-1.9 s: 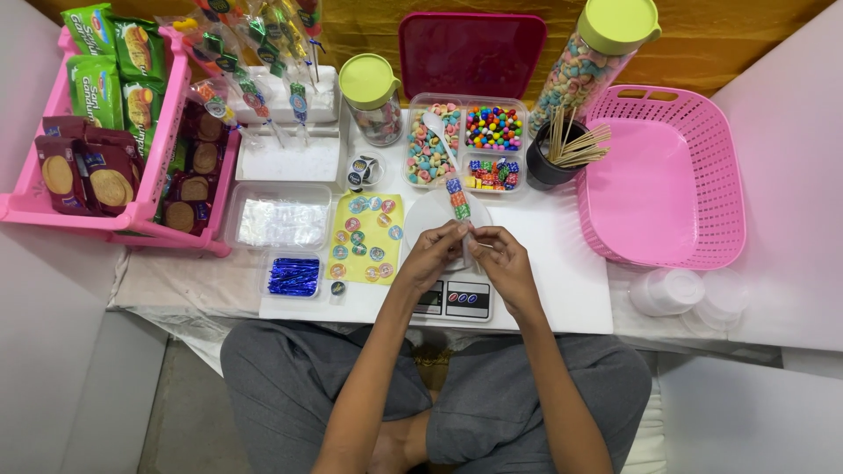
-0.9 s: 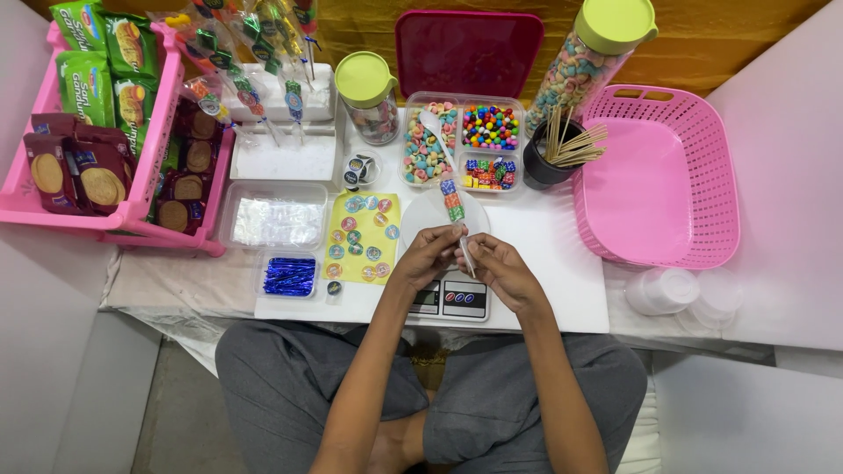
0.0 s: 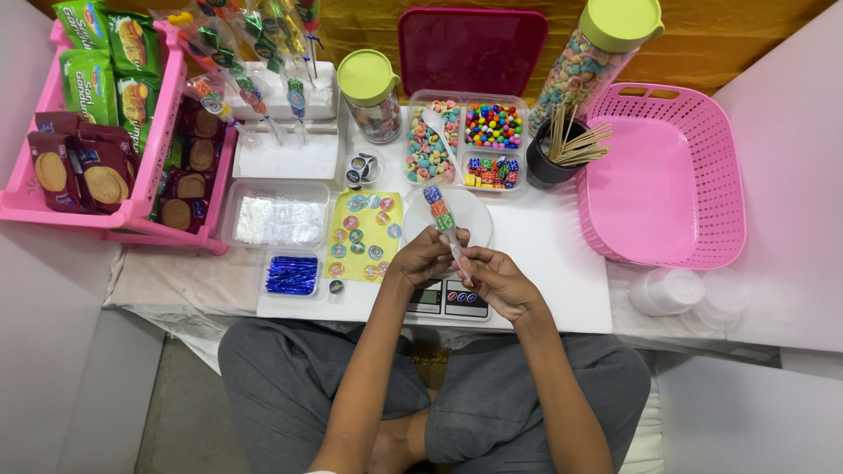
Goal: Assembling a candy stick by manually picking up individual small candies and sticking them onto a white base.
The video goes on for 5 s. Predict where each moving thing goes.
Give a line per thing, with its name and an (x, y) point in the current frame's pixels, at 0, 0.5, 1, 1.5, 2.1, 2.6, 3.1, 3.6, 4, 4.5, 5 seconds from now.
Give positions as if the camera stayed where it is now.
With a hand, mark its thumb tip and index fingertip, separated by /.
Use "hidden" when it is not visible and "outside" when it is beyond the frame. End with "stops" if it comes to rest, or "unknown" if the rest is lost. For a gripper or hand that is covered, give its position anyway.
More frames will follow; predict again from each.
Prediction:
plastic-wrapped dice candy stick: (445, 224) (453, 220) (453, 213) (472, 235) (481, 240) (480, 240) (475, 226) (474, 227) (456, 198) stops
left hand: (447, 239)/(464, 236) (459, 233)/(456, 239) (461, 223)/(468, 228) (478, 255)/(472, 258) (482, 256)/(484, 256) (479, 255)/(476, 254) (475, 244)/(478, 243) (474, 244)/(476, 243) (458, 210)/(461, 209) stops
right hand: (464, 261)/(460, 253) (466, 260)/(464, 251) (467, 250)/(469, 241) (500, 227)/(478, 223) (482, 232)/(485, 229) (481, 232)/(486, 227) (485, 227)/(481, 215) (476, 230)/(481, 218) (497, 223)/(501, 218) (407, 251)/(409, 249) (317, 263)/(312, 268)

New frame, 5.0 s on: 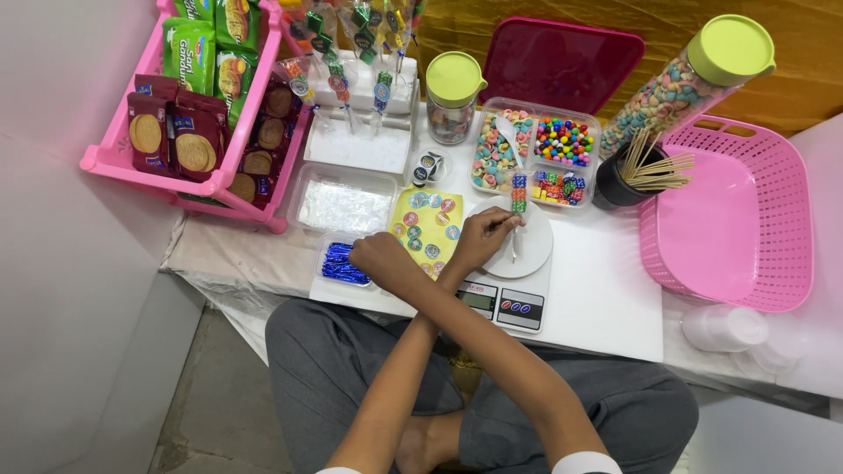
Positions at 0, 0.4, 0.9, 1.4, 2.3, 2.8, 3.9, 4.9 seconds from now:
blue twist tie: hidden hidden (423, 237) (524, 228) stops
right hand: (369, 256)/(364, 261) (366, 255)/(359, 260) (432, 247)/(428, 239) (540, 232)/(532, 226) (531, 239)/(524, 227) (528, 241)/(523, 225) stops

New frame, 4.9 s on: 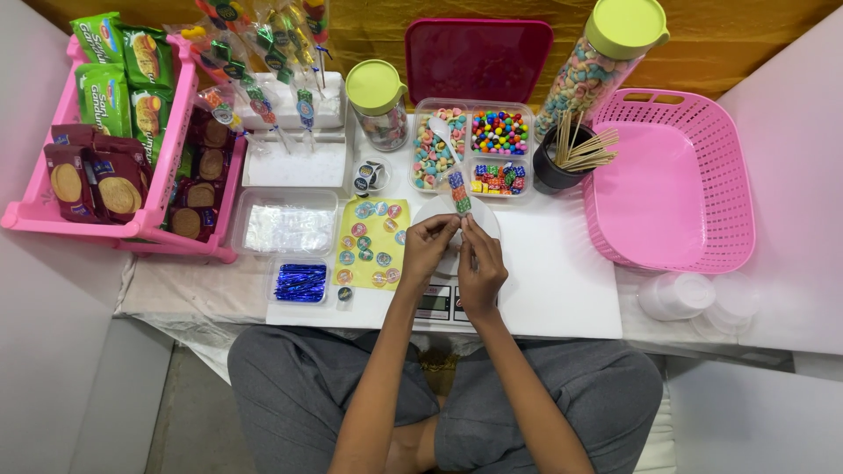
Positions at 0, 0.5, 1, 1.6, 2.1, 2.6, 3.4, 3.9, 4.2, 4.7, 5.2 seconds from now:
left hand: (463, 218)/(464, 217) (469, 220)/(465, 218) (460, 218)/(458, 217) (462, 230)/(465, 230) (464, 230)/(461, 227) (460, 230)/(459, 225) (453, 226)/(451, 226) (459, 234)/(457, 230) (458, 230)/(455, 226) stops
right hand: (465, 233)/(461, 221) (468, 235)/(475, 230) (466, 234)/(479, 225) (470, 224)/(471, 219) (474, 222)/(471, 222) (472, 224)/(467, 224) (461, 228)/(459, 227) (471, 227)/(465, 228) (469, 225)/(469, 216) (464, 227)/(471, 221) (464, 228)/(464, 223)

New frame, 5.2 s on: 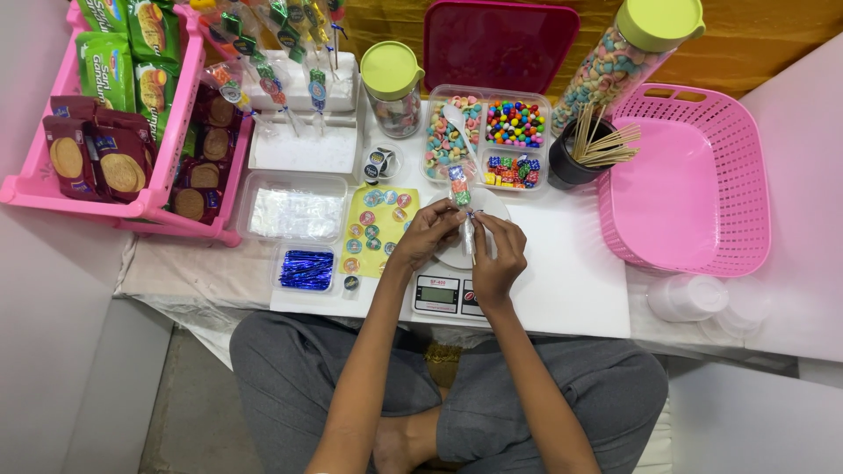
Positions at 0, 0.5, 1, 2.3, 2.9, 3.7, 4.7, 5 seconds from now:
plastic-wrapped dice candy stick: (462, 200) (463, 200) (462, 198) (474, 210) (480, 219) (480, 211) (473, 215) (472, 214)
blue twist tie: (473, 213) (470, 212) (469, 210) (475, 223) (481, 232) (484, 226) hidden hidden
left hand: (464, 219)/(464, 215) (466, 217)/(461, 213) (466, 214)/(462, 211) (474, 226)/(473, 224) (476, 235)/(474, 231) (478, 227)/(476, 222) stops
right hand: (476, 222)/(476, 216) (475, 225)/(471, 215) (477, 232)/(468, 213) (475, 235)/(475, 220) (481, 237)/(478, 221) (491, 226)/(492, 224) (478, 226)/(476, 228) (479, 226)/(477, 228)

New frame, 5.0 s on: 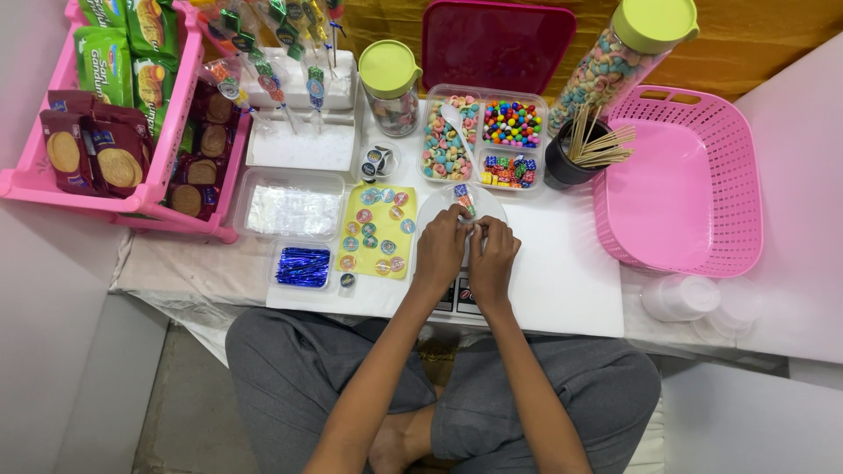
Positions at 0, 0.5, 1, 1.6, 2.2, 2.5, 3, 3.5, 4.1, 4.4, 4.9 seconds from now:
left hand: (468, 227)/(468, 220) (469, 225)/(470, 222) (460, 228)/(462, 224) (460, 227)/(467, 223) (468, 227)/(470, 221) (466, 226)/(469, 221) (465, 216)/(465, 218) (460, 219)/(463, 215) (455, 235)/(452, 226) (459, 232)/(454, 222) (453, 227)/(440, 209)
right hand: (475, 223)/(474, 225) (476, 224)/(475, 226) (476, 225)/(476, 225) (473, 231)/(469, 226) (475, 228)/(471, 218) (472, 227)/(468, 220) (475, 221)/(474, 222) (472, 224)/(468, 225) (468, 229)/(461, 225) (471, 234)/(457, 230) (479, 236)/(454, 227)

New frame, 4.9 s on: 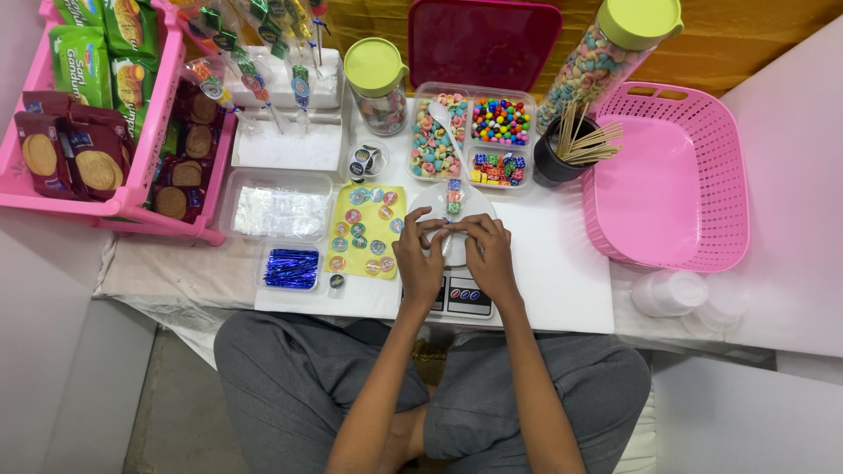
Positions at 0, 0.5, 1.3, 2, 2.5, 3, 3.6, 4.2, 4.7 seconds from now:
plastic-wrapped dice candy stick: (453, 209) (455, 208) (453, 211) (451, 214) (450, 215) (452, 229) stops
left hand: (445, 228)/(432, 210) (442, 227)/(437, 211) (439, 226)/(433, 220) (443, 221)/(454, 206) (443, 216)/(453, 205) (452, 216)/(454, 204) (452, 217)/(445, 202) stops
right hand: (471, 237)/(446, 228) (448, 225)/(442, 216) (452, 222)/(451, 226) (461, 229)/(453, 209) (467, 229)/(454, 215) (471, 228)/(460, 209) (473, 228)/(461, 213) (468, 231)/(459, 202) (467, 228)/(463, 201)

